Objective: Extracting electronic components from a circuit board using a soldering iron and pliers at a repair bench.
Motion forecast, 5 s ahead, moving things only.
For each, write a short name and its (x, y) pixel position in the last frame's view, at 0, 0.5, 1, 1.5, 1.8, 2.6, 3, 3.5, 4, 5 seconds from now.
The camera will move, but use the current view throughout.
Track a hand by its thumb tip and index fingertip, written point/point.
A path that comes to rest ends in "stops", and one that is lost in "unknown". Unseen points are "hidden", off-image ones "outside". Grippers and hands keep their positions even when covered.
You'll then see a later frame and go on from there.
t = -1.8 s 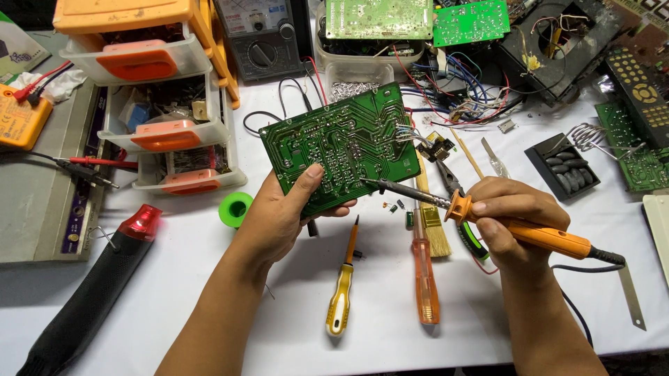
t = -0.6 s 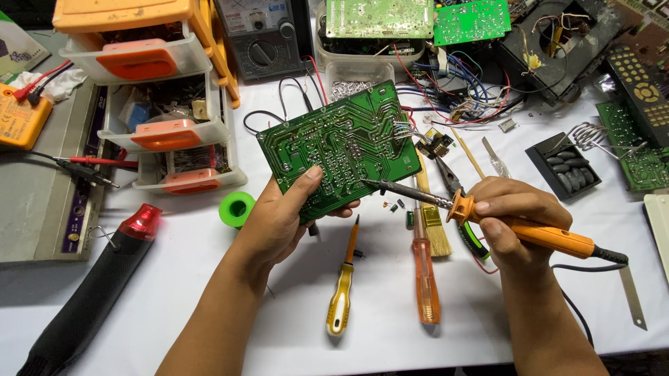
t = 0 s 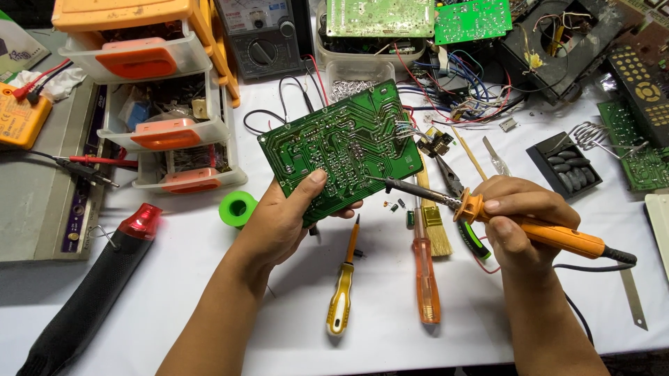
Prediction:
green circuit board with attached wires: (342, 150) (342, 151) (344, 152) (343, 152) (341, 152) (342, 160) (345, 160) (347, 155) (342, 152) (315, 140)
orange soldering iron: (490, 214) (491, 214) (494, 216) (495, 214) (501, 213) (518, 198) (526, 193) (525, 190) (524, 187) outside
left hand: (323, 174)/(342, 165) (324, 175)/(345, 165) (327, 180)/(347, 166) (327, 181)/(349, 169) (327, 181)/(350, 167) (319, 178)/(350, 175) (322, 178)/(351, 177) (325, 174)/(351, 173) (325, 173)/(344, 162) (300, 162)/(321, 156)
right hand: (497, 219)/(494, 211) (495, 217)/(493, 211) (497, 218)/(495, 212) (500, 219)/(496, 211) (508, 218)/(504, 210) (538, 205)/(531, 196) (546, 200)/(541, 190) (547, 197)/(540, 187) (547, 198)/(540, 187) outside

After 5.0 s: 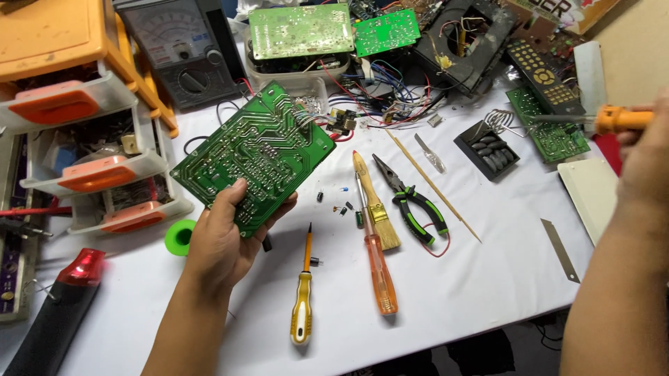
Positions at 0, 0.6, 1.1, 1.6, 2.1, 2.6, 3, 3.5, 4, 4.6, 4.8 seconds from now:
green circuit board with attached wires: (254, 159) (254, 160) (254, 163) (288, 191) (303, 167) (309, 176) (306, 182) (341, 140) (357, 120) (350, 141) (354, 147)
orange soldering iron: (622, 119) (565, 130) (558, 136) stops
small black capacitor: hidden hidden hidden hidden hidden hidden hidden (319, 200) (319, 201) (295, 192) (298, 193)
left hand: (241, 181)/(264, 173) (239, 181)/(260, 171) (239, 181)/(270, 177) (273, 201)/(295, 193) (265, 189)/(307, 194) (314, 213)/(320, 202) (316, 214)/(324, 204) (311, 209)/(302, 191) (314, 209)/(298, 181) (291, 200)/(276, 171) (291, 200)/(277, 171)
right hand: (660, 104)/(631, 111) (591, 112)/(576, 123) (498, 196)/(498, 191) (336, 233)/(297, 132) (327, 221)/(325, 124) (328, 230)/(332, 131) (327, 234)/(329, 137) (343, 214)/(362, 120) (356, 192)/(395, 98) (355, 185)/(371, 117) (361, 187)/(371, 125)

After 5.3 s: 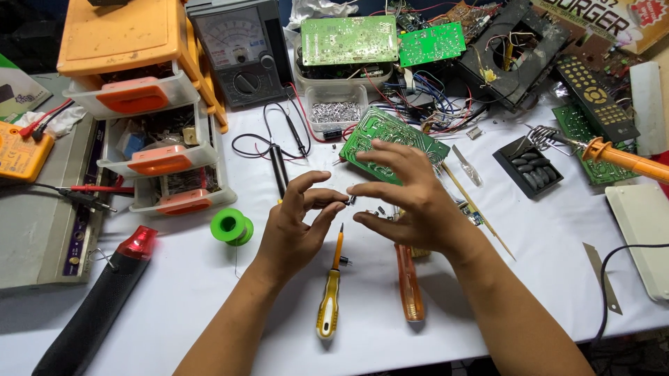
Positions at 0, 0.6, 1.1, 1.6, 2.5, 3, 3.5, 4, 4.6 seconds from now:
green circuit board with attached wires: (394, 146) (394, 146) (394, 146) (394, 146) (394, 146) (394, 146) (394, 146) (394, 150) (401, 129)
small black capacitor: (350, 201) (354, 212) (351, 209) (354, 209) (349, 200) (349, 205) (354, 200) (326, 202) (326, 202)
left hand: (337, 207)/(327, 175) (346, 216)/(334, 179) (346, 213)/(329, 180) (347, 214)/(332, 185) (340, 206)/(320, 181) (343, 211)/(326, 185) (329, 196)/(320, 167) (316, 187)/(308, 164) (325, 192)/(321, 172)
right hand: (356, 218)/(351, 194) (354, 215)/(358, 209) (361, 217)/(368, 208) (356, 211)/(363, 206) (357, 204)/(359, 198) (358, 202)/(359, 206) (363, 198)/(367, 197) (406, 185)/(419, 113) (402, 176)/(426, 104)

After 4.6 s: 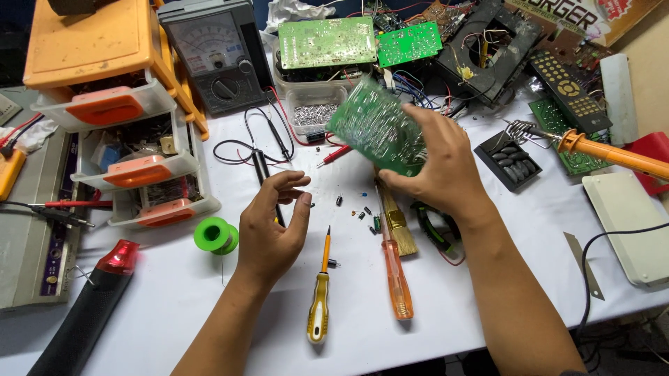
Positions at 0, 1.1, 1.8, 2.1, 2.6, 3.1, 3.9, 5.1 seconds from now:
green circuit board with attached wires: (380, 129) (328, 179) (325, 191) (325, 191) (322, 197) (319, 199) (282, 167) (259, 163)
left hand: (307, 196)/(302, 176) (233, 182)/(318, 172) (269, 177)/(311, 175) (269, 177)/(310, 177) (291, 202)/(312, 188) (305, 208)/(313, 184) (269, 182)/(267, 163) (258, 183)/(255, 165)
right hand: (385, 176)/(404, 103) (351, 227)/(351, 147) (348, 230)/(334, 167) (348, 233)/(335, 166) (344, 229)/(338, 177) (348, 221)/(332, 178) (633, 200)/(618, 203) unknown

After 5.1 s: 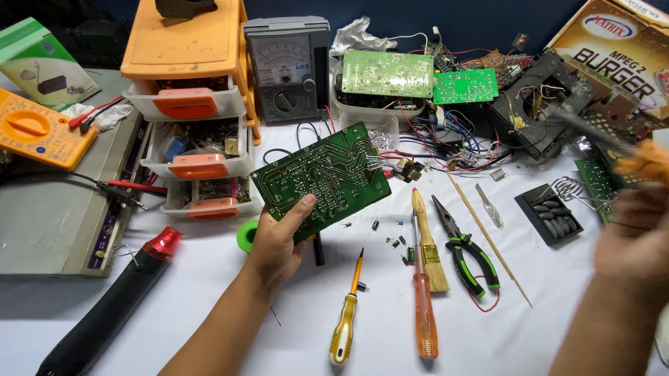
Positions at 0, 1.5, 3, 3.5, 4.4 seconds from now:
green circuit board with attached wires: (321, 182) (326, 190) (323, 187) (326, 190) (329, 194)

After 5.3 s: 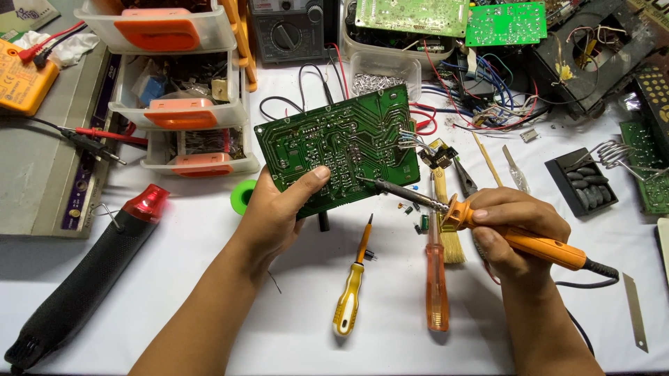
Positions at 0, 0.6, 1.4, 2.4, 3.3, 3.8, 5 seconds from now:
right hand: (481, 229)/(481, 219) (482, 228)/(483, 218) (479, 217)/(479, 208) (471, 219)/(475, 213) (477, 222)/(480, 213) (485, 225)/(484, 216) (477, 226)/(480, 219)

